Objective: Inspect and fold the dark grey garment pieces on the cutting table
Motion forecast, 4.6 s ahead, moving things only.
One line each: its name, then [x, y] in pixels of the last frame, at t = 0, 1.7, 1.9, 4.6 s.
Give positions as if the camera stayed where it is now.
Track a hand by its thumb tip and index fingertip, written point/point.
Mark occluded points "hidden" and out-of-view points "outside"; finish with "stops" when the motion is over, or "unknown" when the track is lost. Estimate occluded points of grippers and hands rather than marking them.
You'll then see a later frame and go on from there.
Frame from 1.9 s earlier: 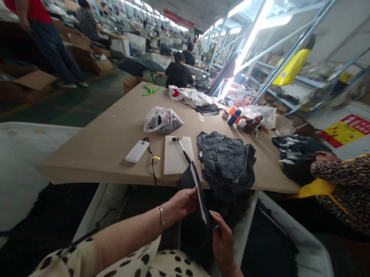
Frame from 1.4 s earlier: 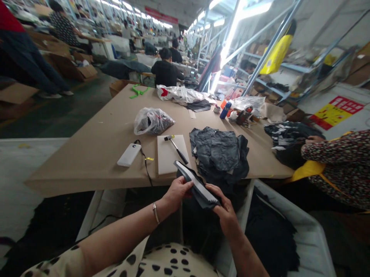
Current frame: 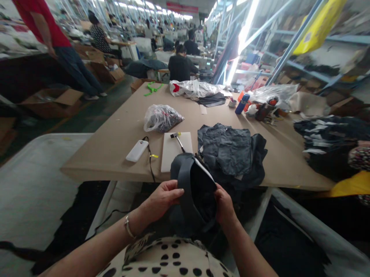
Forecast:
dark grey garment piece: [194, 192] [205, 129] [223, 127] [245, 118]
left hand: [185, 192]/[184, 194] [195, 127]/[195, 127] [197, 125]/[198, 126] [203, 128]/[204, 126]
right hand: [210, 194]/[209, 189] [216, 138]/[220, 141] [228, 130]/[231, 129] unknown

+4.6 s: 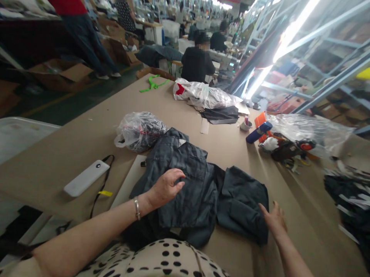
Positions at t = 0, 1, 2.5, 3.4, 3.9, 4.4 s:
dark grey garment piece: [185, 181] [194, 195] [183, 204] [216, 201] [218, 237] [238, 225]
left hand: [182, 183]/[184, 178] [188, 190]/[186, 190] [196, 242]/[200, 222] [183, 173]/[185, 176] [206, 167]/[205, 170] [212, 173]/[212, 166]

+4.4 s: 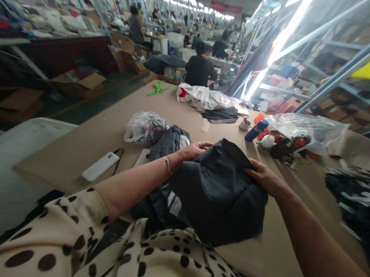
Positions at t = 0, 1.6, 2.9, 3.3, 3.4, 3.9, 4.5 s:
dark grey garment piece: [223, 192] [249, 241] [249, 241] [249, 241] [249, 241] [249, 241] hidden
dark grey garment piece: hidden [208, 209] [200, 212] [203, 177] [230, 195] [210, 191] [241, 202]
left hand: [205, 156]/[206, 152] [199, 216]/[212, 216] [169, 159]/[172, 157] [176, 153]/[179, 159] [182, 151]/[182, 155] [200, 155]/[203, 150] [165, 175]/[166, 175]
right hand: [244, 171]/[239, 164] [226, 167]/[222, 159] unknown

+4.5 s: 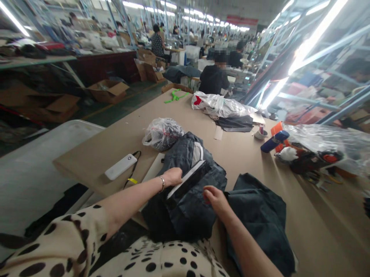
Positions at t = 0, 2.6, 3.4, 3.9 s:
dark grey garment piece: [191, 200] [217, 186] [258, 209] [258, 209]
dark grey garment piece: hidden hidden [188, 178] [177, 196]
right hand: [206, 190]/[205, 189] [244, 176]/[239, 181] [197, 166]/[202, 164] [197, 168]/[194, 169]

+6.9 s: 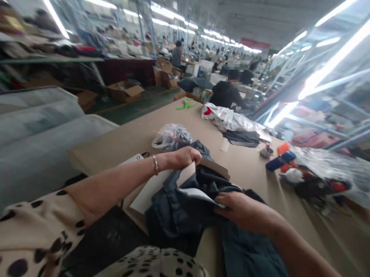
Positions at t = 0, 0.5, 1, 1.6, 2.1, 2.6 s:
dark grey garment piece: [202, 192] [227, 217] [264, 236] [258, 229] stops
dark grey garment piece: hidden hidden [195, 194] [195, 187] [193, 197] [188, 208]
left hand: [191, 166]/[192, 167] [233, 176]/[233, 175] [206, 168]/[206, 167] [183, 171]/[180, 169] [195, 176]/[192, 166] [202, 188]/[204, 192]
right hand: [216, 208]/[219, 209] [244, 178]/[245, 182] [293, 224]/[290, 225] [249, 223]/[248, 218] [203, 174]/[203, 174] [214, 184]/[209, 168]

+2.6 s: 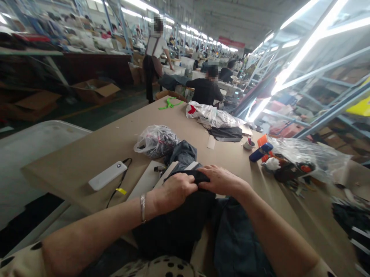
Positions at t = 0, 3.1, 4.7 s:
dark grey garment piece: [176, 215] [250, 247] [236, 236]
dark grey garment piece: hidden [206, 213] [187, 203]
left hand: [190, 190]/[193, 194] [259, 185]/[253, 182] [173, 186]/[173, 181]
right hand: [202, 185]/[196, 169] [276, 238]/[268, 234] [265, 227]/[264, 221]

